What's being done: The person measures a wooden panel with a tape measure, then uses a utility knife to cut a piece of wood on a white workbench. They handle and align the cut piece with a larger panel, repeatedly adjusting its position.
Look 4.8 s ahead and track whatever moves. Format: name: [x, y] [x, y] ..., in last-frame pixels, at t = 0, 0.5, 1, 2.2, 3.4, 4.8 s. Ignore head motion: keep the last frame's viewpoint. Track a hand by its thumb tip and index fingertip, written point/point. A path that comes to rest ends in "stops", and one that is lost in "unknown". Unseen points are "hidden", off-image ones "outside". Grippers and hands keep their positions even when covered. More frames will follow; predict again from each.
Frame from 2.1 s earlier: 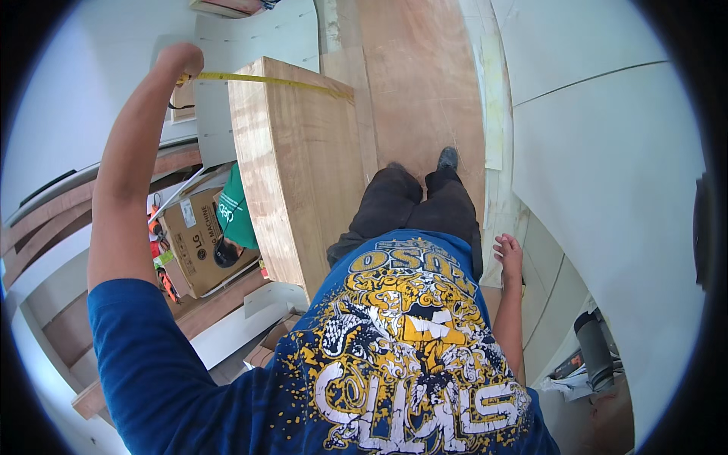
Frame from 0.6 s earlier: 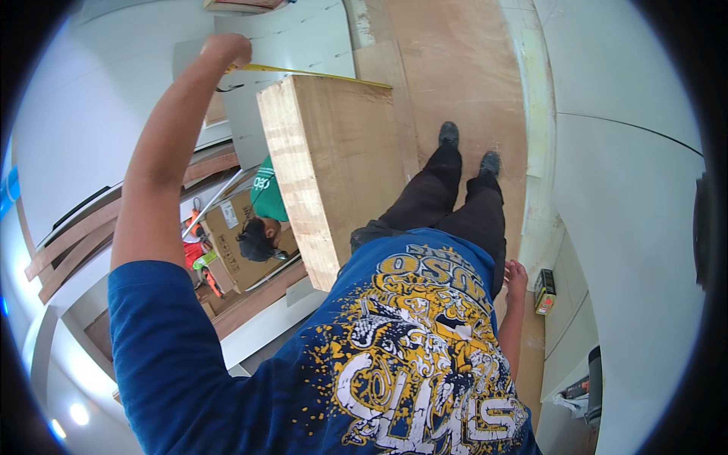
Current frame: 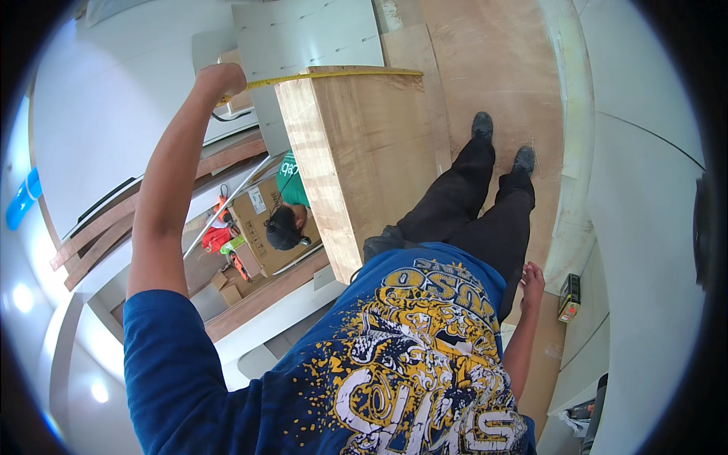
yellow tape measure: [223, 99] [216, 109] [214, 107] [219, 173] [341, 370] [337, 335]
left hand: [233, 83]/[233, 85] [227, 94]/[226, 96] [226, 92]/[224, 100] [218, 149]/[217, 148] [351, 363]/[347, 361] [336, 334]/[334, 331]
right hand: [529, 266]/[528, 262] [528, 261]/[526, 257] [526, 258]/[524, 255] [550, 236]/[547, 234] [569, 240]/[571, 234] [561, 311]/[560, 310]

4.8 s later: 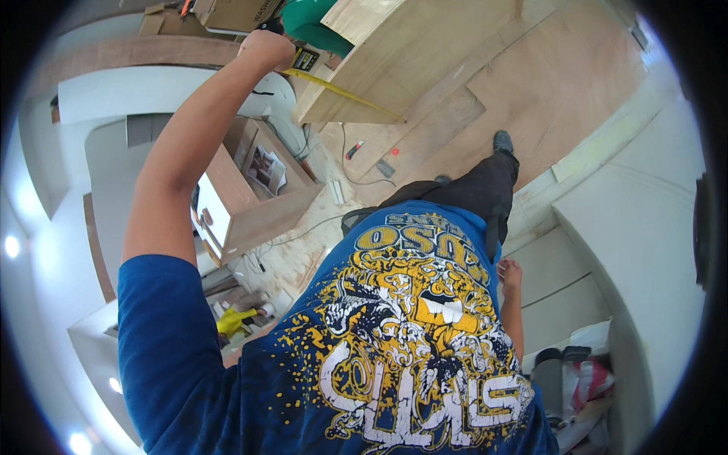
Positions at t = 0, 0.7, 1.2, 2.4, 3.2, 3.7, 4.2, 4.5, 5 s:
yellow tape measure: [271, 67] [292, 59] [282, 50] [278, 59] [358, 245] [396, 296] [410, 310] [408, 311] [415, 296]
left hand: [273, 62]/[271, 60] [291, 52]/[289, 49] [293, 40]/[290, 39] [288, 52]/[285, 51] [388, 232]/[381, 206] [404, 271]/[403, 274] [400, 289]/[408, 295] [396, 290]/[405, 294] [411, 283]/[412, 281]
right hand: [507, 258]/[503, 258] [493, 251]/[491, 250] [482, 256]/[480, 255] [487, 258]/[483, 258] [563, 152]/[545, 144] [505, 146]/[506, 145] [379, 114]/[353, 86] [383, 112]/[351, 81] [366, 104]/[359, 90]

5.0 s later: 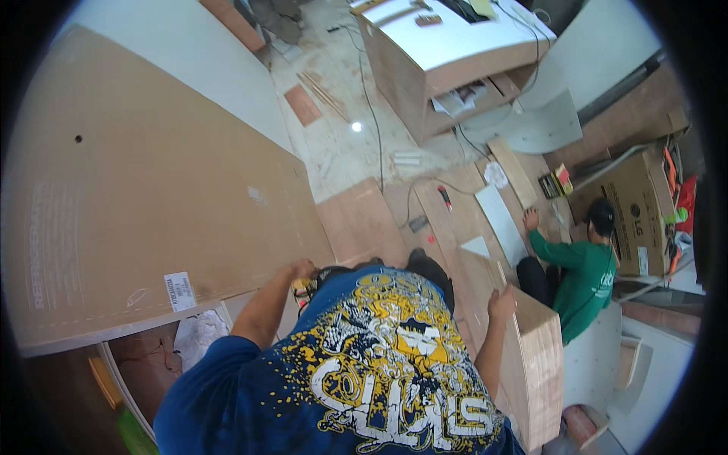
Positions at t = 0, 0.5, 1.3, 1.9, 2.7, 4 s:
yellow tape measure: [301, 283] [312, 263] [324, 154] [455, 45] [466, 26] [466, 26]
left hand: [315, 278]/[316, 275] [331, 246]/[325, 252] [336, 148]/[331, 156] [367, 75]/[363, 77] [291, 80]/[290, 86] [398, 61]/[420, 58]
right hand: [497, 291]/[510, 286] [490, 264]/[494, 264] [474, 227]/[476, 227] [452, 47]/[461, 49] outside [323, 172]/[326, 176]

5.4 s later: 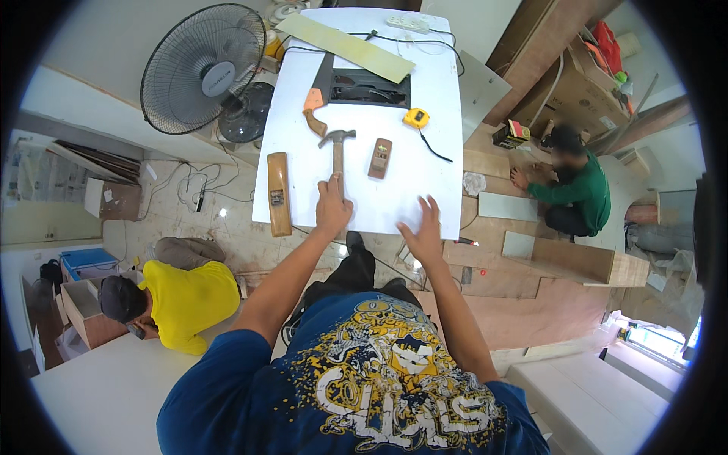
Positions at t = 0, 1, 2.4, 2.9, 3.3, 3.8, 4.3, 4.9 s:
claw hammer: [338, 163] [289, 78] [320, 47] [320, 47] [320, 47] hidden hidden hidden
small wooden hand plane: [380, 158] [412, 95] [431, 77] stops
long wooden hand plane: [279, 193] [279, 193] [323, 69] [323, 71] [313, 79] stops
left hand: [345, 203]/[337, 175] [288, 99]/[281, 84] [326, 86]/[310, 65] [339, 92]/[334, 69] [401, 164]/[399, 142] [394, 164]/[392, 142] [395, 162]/[391, 141] unknown
right hand: [401, 226]/[423, 199] [411, 108]/[428, 92] [431, 189]/[442, 172] [428, 185]/[438, 169] [424, 183]/[434, 167] [424, 195]/[431, 174] [498, 213]/[507, 208] [454, 301]/[457, 300]

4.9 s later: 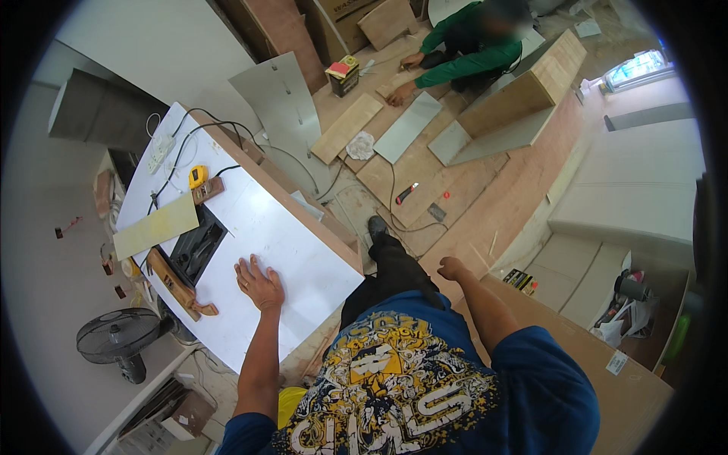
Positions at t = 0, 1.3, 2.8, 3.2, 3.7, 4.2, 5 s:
plywood board with one white face: [407, 127] [407, 127] [406, 135] [404, 127] [415, 164] [425, 193] [278, 243]
right hand: [436, 271]/[440, 264] [416, 261]/[419, 251] [392, 151]/[396, 159] [396, 143]/[396, 145] [431, 165]/[420, 170] [466, 253]/[448, 246] [325, 138]/[316, 136]

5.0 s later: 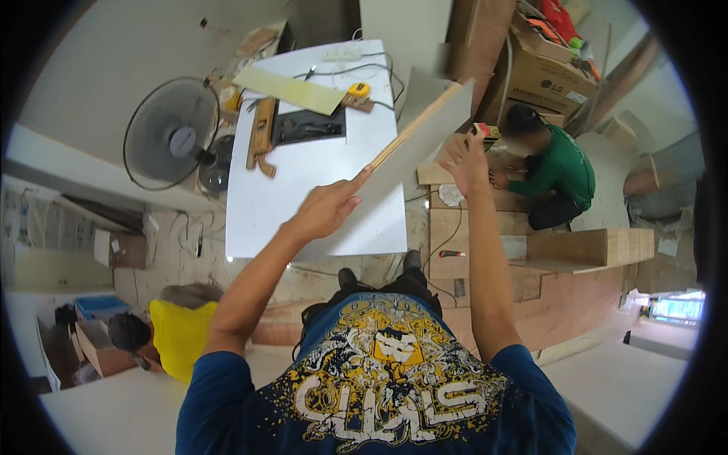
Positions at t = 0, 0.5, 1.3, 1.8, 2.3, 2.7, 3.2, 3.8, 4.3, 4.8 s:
plywood board with one white face: [398, 159] [337, 196] [326, 210] [326, 210] [327, 210] [327, 209] [327, 209] [381, 221] [433, 196] [357, 208]
red and black utility knife: [452, 254] [452, 254] [452, 254] [452, 254] [453, 260] [443, 240] [269, 194] [303, 232] [354, 264] [282, 318]
left hand: [352, 202]/[366, 170] [290, 242]/[314, 225] [301, 242]/[299, 223] [390, 220]/[373, 188] [389, 226]/[380, 194] [425, 235]/[417, 219] [275, 198]/[269, 199] [310, 239]/[301, 243] [361, 271]/[360, 272] [293, 317]/[292, 317]
right hand: [484, 132]/[467, 135] [430, 144]/[415, 134] [421, 205]/[424, 188] [452, 264]/[451, 268] [450, 260]/[449, 263] [438, 248]/[440, 244] [363, 244]/[365, 241] [386, 244]/[379, 247] [453, 228]/[455, 225] [387, 181]/[381, 179]

